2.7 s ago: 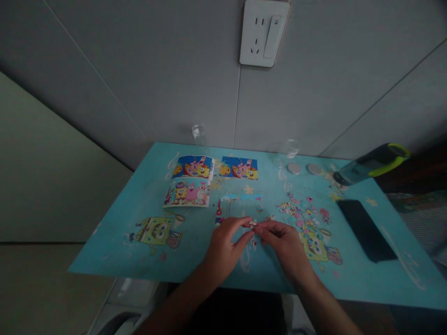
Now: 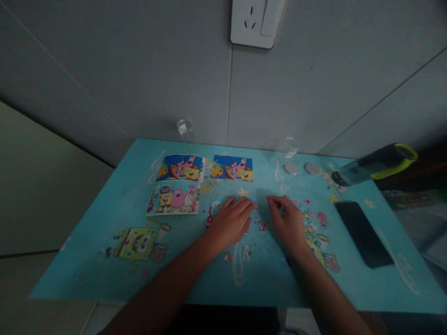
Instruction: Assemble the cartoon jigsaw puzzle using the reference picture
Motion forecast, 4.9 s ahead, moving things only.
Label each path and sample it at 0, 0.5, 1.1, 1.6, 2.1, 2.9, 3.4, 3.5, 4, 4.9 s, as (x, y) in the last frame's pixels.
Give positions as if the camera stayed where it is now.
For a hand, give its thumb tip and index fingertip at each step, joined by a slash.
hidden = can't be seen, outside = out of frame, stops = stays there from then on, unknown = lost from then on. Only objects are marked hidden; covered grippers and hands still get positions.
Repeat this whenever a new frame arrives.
left hand: (251, 219)/(258, 207) (249, 216)/(258, 209) (248, 217)/(257, 210) (248, 219)/(258, 210) (246, 219)/(258, 210) (244, 215)/(256, 210) (210, 221)/(215, 209) (210, 227)/(214, 212) stops
right hand: (271, 202)/(266, 201) (277, 201)/(272, 199) (273, 239)/(269, 233) (264, 234)/(262, 227) (266, 236)/(264, 231) (257, 208)/(250, 199) (255, 206)/(249, 200) (255, 206)/(249, 200) (255, 207)/(248, 201) (250, 254)/(248, 249)

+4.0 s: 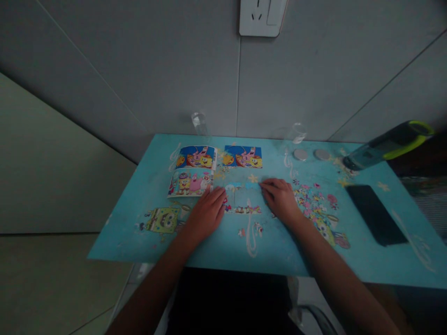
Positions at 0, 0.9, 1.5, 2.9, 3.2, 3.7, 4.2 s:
small turquoise patterned puzzle piece: (258, 226) (258, 227) (265, 220) (269, 198) stops
right hand: (265, 191)/(258, 186) (262, 232)/(260, 227) (271, 223)/(270, 223) (274, 203)/(269, 199) (280, 213)/(276, 209) (278, 232)/(272, 229) (271, 239)/(265, 234)

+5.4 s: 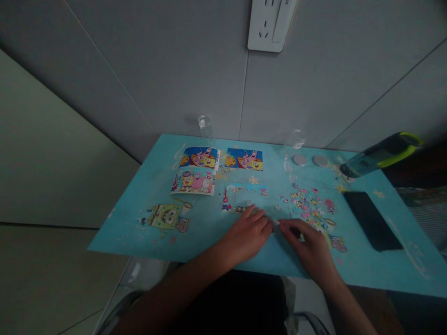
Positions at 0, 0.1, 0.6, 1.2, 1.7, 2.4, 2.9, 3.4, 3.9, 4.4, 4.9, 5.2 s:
small white multicolored puzzle piece: (277, 222) (276, 212) (267, 198) (266, 198) (264, 198) (264, 198) (264, 198) (268, 208) (268, 208) hidden hidden hidden
left hand: (269, 233)/(274, 227) (270, 238)/(275, 232) (254, 197)/(258, 193) (254, 204)/(264, 195) (254, 204)/(263, 195) (254, 204)/(263, 196) (253, 205)/(264, 195) (252, 204)/(263, 196) (252, 203)/(263, 196) stops
right hand: (282, 229)/(278, 226) (280, 217)/(276, 214) (272, 197)/(269, 198) (271, 204)/(267, 202) (268, 206)/(265, 203) (268, 203)/(267, 206) (268, 204)/(268, 205) (275, 215)/(273, 216) (281, 216)/(272, 209) (283, 232)/(269, 221) (284, 216)/(281, 209) (282, 215)/(277, 208)

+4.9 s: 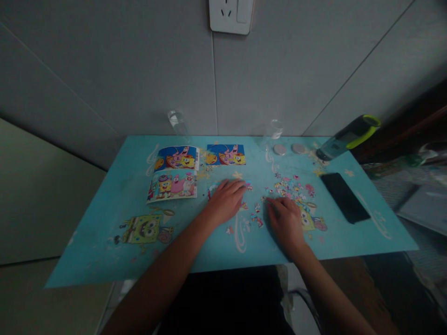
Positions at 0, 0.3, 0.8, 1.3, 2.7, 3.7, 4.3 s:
small red and blue puzzle piece: (257, 209) (257, 209) (257, 209) (255, 220) (244, 185) hidden hidden
left hand: (240, 198)/(249, 190) (239, 197)/(248, 188) (205, 216)/(211, 202) stops
right hand: (270, 206)/(267, 200) (268, 206)/(263, 200) (265, 227)/(263, 220) (263, 221)/(261, 220) (253, 198)/(252, 192) (253, 238)/(249, 237) (264, 232)/(260, 231)

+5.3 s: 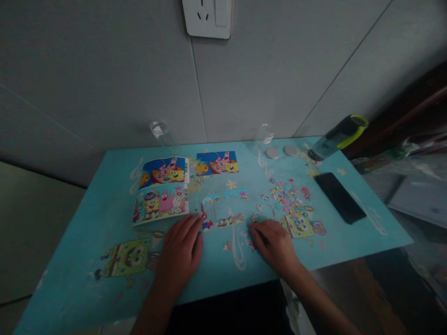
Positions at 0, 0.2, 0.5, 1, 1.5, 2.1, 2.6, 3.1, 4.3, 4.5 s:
small multicolored puzzle edge piece: hidden hidden (260, 209) (260, 209) (255, 215) (246, 200) stops
right hand: (255, 232)/(249, 229) (256, 233)/(250, 230) (260, 232)/(254, 229) (263, 224)/(261, 221) (257, 219)/(257, 214) (250, 202)/(249, 201) (250, 207)/(249, 204) stops

